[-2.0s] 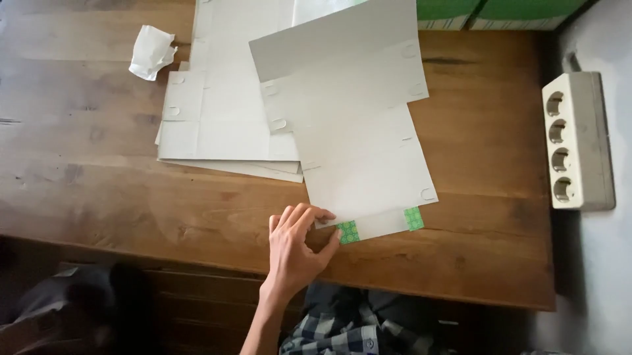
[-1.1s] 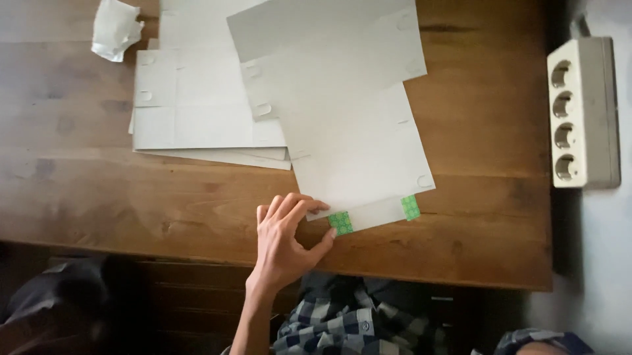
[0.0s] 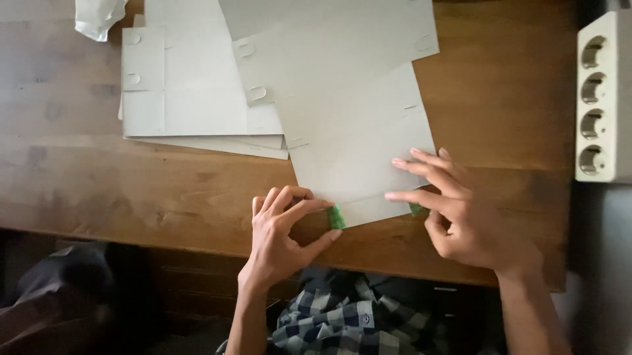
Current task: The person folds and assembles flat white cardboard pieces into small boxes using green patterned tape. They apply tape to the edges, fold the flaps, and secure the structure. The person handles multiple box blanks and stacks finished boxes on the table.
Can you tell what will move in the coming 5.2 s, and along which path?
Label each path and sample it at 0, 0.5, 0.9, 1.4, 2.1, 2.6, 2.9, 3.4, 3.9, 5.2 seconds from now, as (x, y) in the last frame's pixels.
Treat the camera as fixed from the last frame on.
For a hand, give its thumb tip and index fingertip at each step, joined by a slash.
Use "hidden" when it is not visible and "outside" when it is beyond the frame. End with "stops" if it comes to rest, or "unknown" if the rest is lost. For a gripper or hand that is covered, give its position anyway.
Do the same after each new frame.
left hand: (340, 231)/(330, 209) (325, 215)/(315, 205) (317, 199)/(312, 182) (334, 200)/(309, 176) (321, 206)/(314, 189) (330, 195)/(328, 175) (382, 219)/(391, 180) (435, 228)/(411, 176) (430, 225)/(408, 178) (426, 241)/(403, 182)
right hand: (441, 209)/(392, 193) (425, 200)/(421, 191) (418, 195)/(420, 191) (417, 190)/(426, 192) (413, 189)/(422, 189) (412, 181)/(422, 178) (415, 175)/(428, 165) (453, 158)/(441, 160) (443, 171)/(424, 177) (413, 175)/(420, 141)

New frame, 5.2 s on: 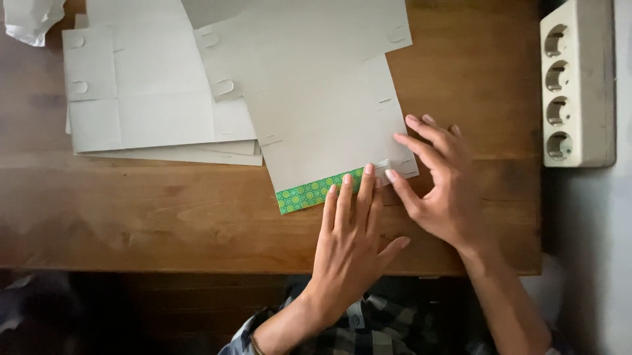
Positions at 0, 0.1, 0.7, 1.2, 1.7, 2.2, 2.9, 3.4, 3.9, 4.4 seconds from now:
right hand: (391, 172)/(395, 138) (390, 169)/(395, 137) (388, 159)/(395, 137) (394, 176)/(396, 136) (391, 162)/(397, 131) (389, 162)/(394, 134) (393, 176)/(391, 138) (390, 160)/(398, 130) (396, 174)/(395, 138) (392, 165)/(395, 139)

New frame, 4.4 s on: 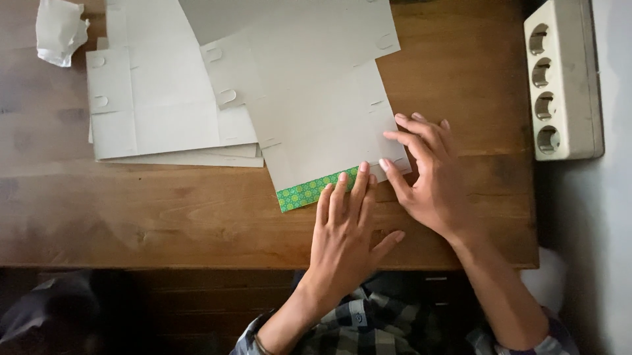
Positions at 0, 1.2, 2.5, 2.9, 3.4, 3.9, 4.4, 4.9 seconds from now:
white cardboard box blank with green patterned underside: (312, 81) (300, 85) (296, 85) (302, 83) stops
left hand: (403, 231)/(373, 179) (294, 220)/(267, 192) (310, 224)/(300, 195) (289, 193)/(279, 184) (291, 199)/(279, 183) (297, 215)/(280, 185) (291, 200)/(279, 182) (294, 209)/(281, 180)
right hand: (384, 161)/(385, 136) (325, 204)/(309, 191) (308, 191)/(306, 173) (310, 192)/(305, 186) stops

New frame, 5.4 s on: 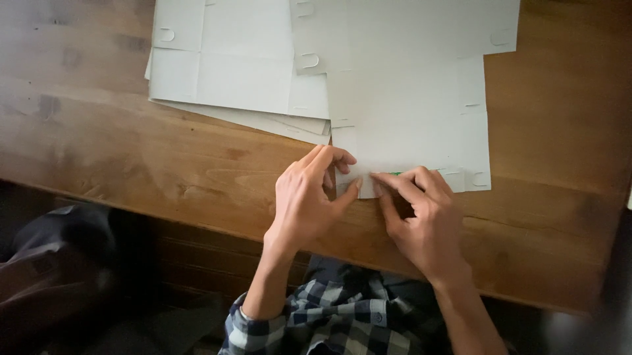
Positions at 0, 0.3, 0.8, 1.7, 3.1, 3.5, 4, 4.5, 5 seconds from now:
white cardboard box blank with green patterned underside: (407, 65) (407, 66) (407, 65) (418, 66) (395, 104) (397, 104) (405, 103) stops
left hand: (358, 190)/(352, 165) (357, 182)/(350, 166) (360, 202)/(350, 157) (383, 195)/(364, 176) (409, 245)/(439, 253) (416, 241)/(448, 227) (434, 257)/(441, 259) (410, 265)/(445, 251) (412, 263)/(451, 228)
right hand: (377, 185)/(374, 177) (378, 185)/(375, 177) (379, 186)/(375, 178) (404, 200)/(401, 191) (515, 205)/(547, 181) (518, 209)/(519, 184) (532, 200)/(536, 182) (521, 202)/(537, 166) (521, 198)/(536, 180)

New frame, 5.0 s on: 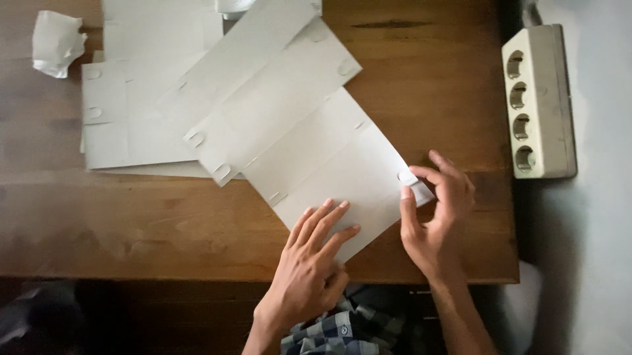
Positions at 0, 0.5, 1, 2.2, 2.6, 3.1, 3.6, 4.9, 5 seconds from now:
white cardboard box blank with green patterned underside: (293, 133) (323, 128) stops
left hand: (336, 266)/(359, 227) (377, 238)/(381, 189) (378, 240)/(384, 187) (394, 211)/(374, 177) (385, 216)/(376, 178) stops
right hand: (407, 188)/(414, 171) (410, 220)/(419, 185) (392, 223)/(391, 194) (410, 225)/(425, 187) (381, 165)/(415, 162) (382, 169)/(411, 160) (388, 195)/(415, 173) (382, 166)/(409, 153) (380, 161)/(407, 148)

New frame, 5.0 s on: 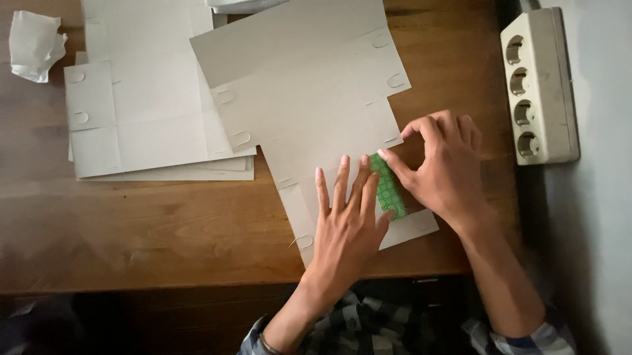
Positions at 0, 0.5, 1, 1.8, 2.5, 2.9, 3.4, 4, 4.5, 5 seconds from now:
left hand: (390, 212)/(376, 173) (386, 205)/(369, 181) (389, 209)/(370, 184) (386, 208)/(371, 180) (385, 214)/(371, 184) (384, 215)/(370, 185) (307, 253)/(265, 216) (320, 269)/(279, 216) (314, 260)/(282, 217) (326, 255)/(294, 215)
right hand: (383, 155)/(410, 140) (390, 180)/(409, 168) (401, 208)/(421, 194) (391, 178)/(413, 169) (384, 169)/(409, 153) (398, 204)/(416, 187) (357, 227)/(325, 200) (317, 239)/(305, 203) (318, 237)/(303, 203) (318, 233)/(303, 202)

